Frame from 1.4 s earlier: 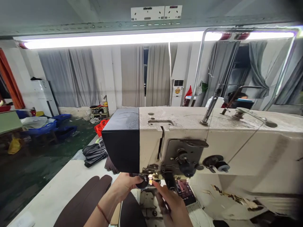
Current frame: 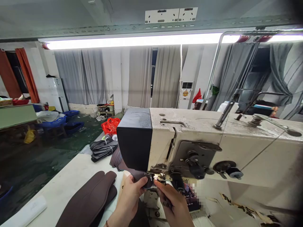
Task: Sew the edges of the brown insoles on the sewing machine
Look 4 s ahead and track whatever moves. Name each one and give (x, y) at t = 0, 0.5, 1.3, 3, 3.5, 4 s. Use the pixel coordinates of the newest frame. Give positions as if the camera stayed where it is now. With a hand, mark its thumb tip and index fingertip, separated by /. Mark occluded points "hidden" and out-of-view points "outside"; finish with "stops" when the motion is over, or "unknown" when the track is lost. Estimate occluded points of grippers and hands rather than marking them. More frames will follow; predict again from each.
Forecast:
brown insole: (132, 172) (128, 175) (110, 186) hidden (143, 196) (144, 185)
left hand: (148, 177)/(144, 174) (147, 179)/(142, 178) (145, 183)/(141, 187) unknown
right hand: (164, 197)/(154, 182) (165, 196)/(154, 183) (162, 191)/(154, 182) stops

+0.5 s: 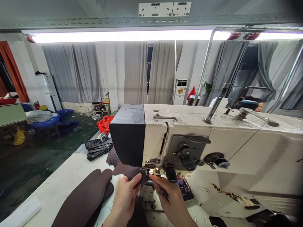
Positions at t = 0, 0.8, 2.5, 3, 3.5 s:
brown insole: (124, 172) (106, 183) hidden (138, 190) (139, 180)
left hand: (142, 174)/(138, 174) (141, 178)/(137, 182) unknown
right hand: (160, 189)/(150, 177) (157, 185)/(149, 176) stops

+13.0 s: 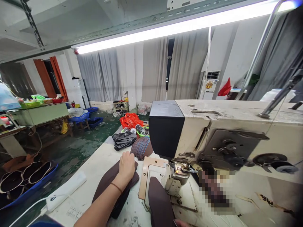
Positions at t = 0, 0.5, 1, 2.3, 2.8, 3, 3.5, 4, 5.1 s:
brown insole: (110, 184) (120, 175) stops
brown insole: (160, 207) (164, 200) (170, 193) (168, 187) (167, 179) (167, 177) (172, 175) (169, 168) (167, 186)
left hand: (140, 163)/(136, 161) (161, 191)/(155, 177) (168, 187)/(166, 182) (170, 194)/(166, 175) (173, 176)/(169, 168) (174, 174)/(170, 166) (178, 184)/(173, 173) (173, 169)/(169, 164) (177, 182)/(172, 173)

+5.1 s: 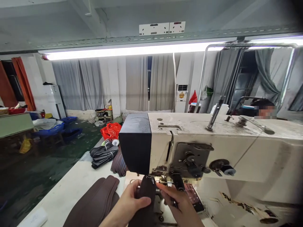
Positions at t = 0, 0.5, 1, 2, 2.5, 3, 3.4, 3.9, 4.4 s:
brown insole: (144, 208) hidden hidden (145, 183) (139, 176) (100, 193) (84, 216) stops
brown insole: (140, 214) (140, 214) (140, 214) (140, 214) (140, 214) outside outside (143, 218) (146, 202)
right hand: (165, 195)/(156, 184) (164, 194)/(156, 185) (163, 194)/(156, 184) (163, 195)/(156, 184) (165, 201)/(158, 191) outside/(148, 217) (153, 219)/(155, 213) unknown

